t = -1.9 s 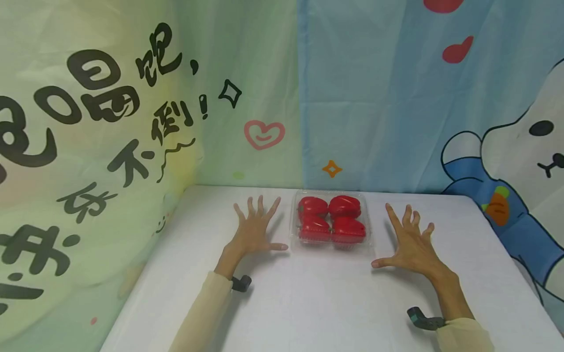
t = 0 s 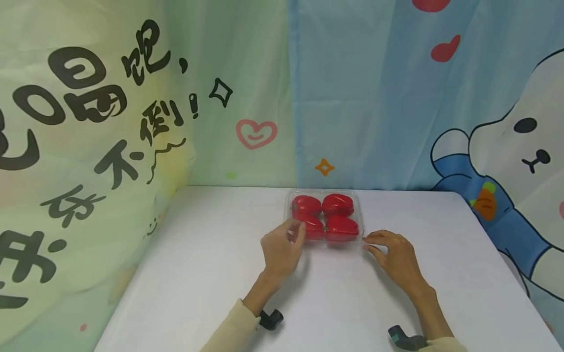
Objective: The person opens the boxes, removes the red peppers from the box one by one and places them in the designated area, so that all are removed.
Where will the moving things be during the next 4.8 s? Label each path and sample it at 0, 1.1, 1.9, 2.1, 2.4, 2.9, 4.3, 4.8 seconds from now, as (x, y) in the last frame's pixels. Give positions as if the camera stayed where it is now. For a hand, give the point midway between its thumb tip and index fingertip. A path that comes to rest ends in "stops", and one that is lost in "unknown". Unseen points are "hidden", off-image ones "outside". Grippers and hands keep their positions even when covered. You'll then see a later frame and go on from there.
left hand: (309, 223) (368, 258) (369, 246) (368, 245) stops

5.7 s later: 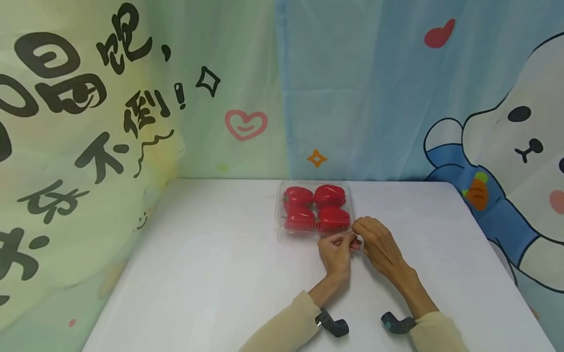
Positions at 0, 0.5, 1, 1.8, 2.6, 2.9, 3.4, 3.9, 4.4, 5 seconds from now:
left hand: (359, 232) (359, 233) (359, 233) (360, 233) (359, 234) (359, 236) (365, 248) (340, 240) (279, 222) (283, 230)
right hand: (365, 229) (364, 230) (366, 230) (366, 230) (359, 193) (366, 174) (367, 164) stops

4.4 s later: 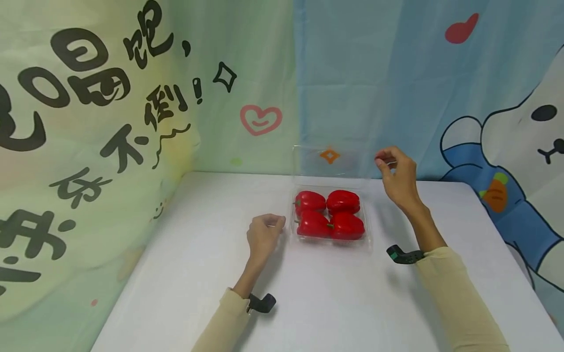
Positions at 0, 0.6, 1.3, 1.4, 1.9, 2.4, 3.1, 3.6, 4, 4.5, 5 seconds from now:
clear plastic clamshell box: (329, 207) (328, 210) (327, 228) (327, 229) stops
left hand: (290, 217) (293, 224) (289, 245) (289, 247) (289, 251) (290, 251) (289, 252) (281, 233) (286, 221) (290, 216) (293, 215)
right hand: (381, 158) (378, 161) (369, 176) (368, 178) (364, 187) (363, 191) (372, 191) (373, 204) (370, 219) (367, 226) (361, 239)

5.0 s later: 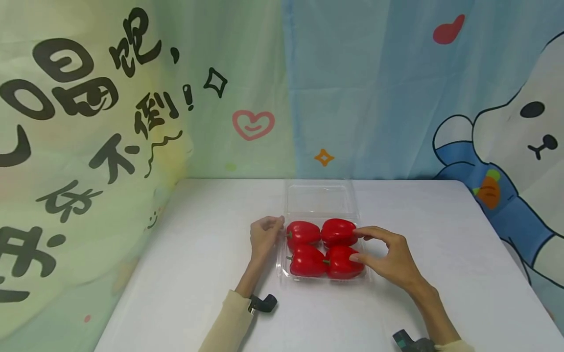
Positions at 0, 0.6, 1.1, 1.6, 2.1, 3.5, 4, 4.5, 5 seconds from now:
right hand: (358, 242) (353, 252) (350, 257) (349, 258) (349, 258) (351, 254) stops

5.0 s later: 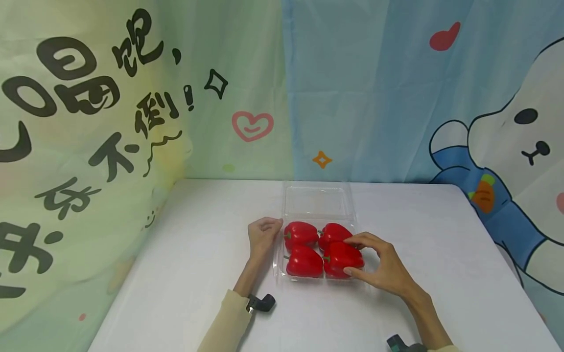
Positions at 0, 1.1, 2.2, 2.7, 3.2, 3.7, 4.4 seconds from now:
red bell pepper: (344, 260) (343, 259) (344, 259) (345, 258) (348, 256) (349, 255) (351, 252)

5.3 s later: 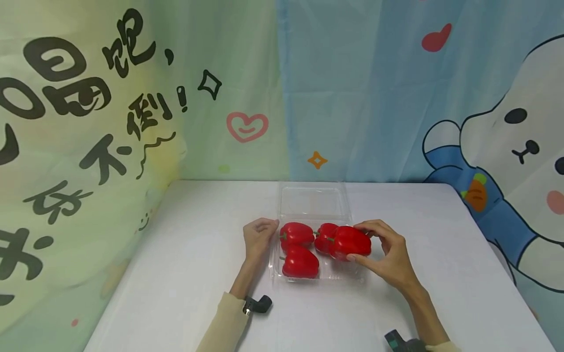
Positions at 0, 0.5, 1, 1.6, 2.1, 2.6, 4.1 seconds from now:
red bell pepper: (351, 243) (354, 240) (356, 237) (361, 232) (365, 226) (370, 221) (376, 213)
right hand: (357, 239) (361, 235) (363, 233) (368, 228) (373, 222) (379, 217) (388, 207)

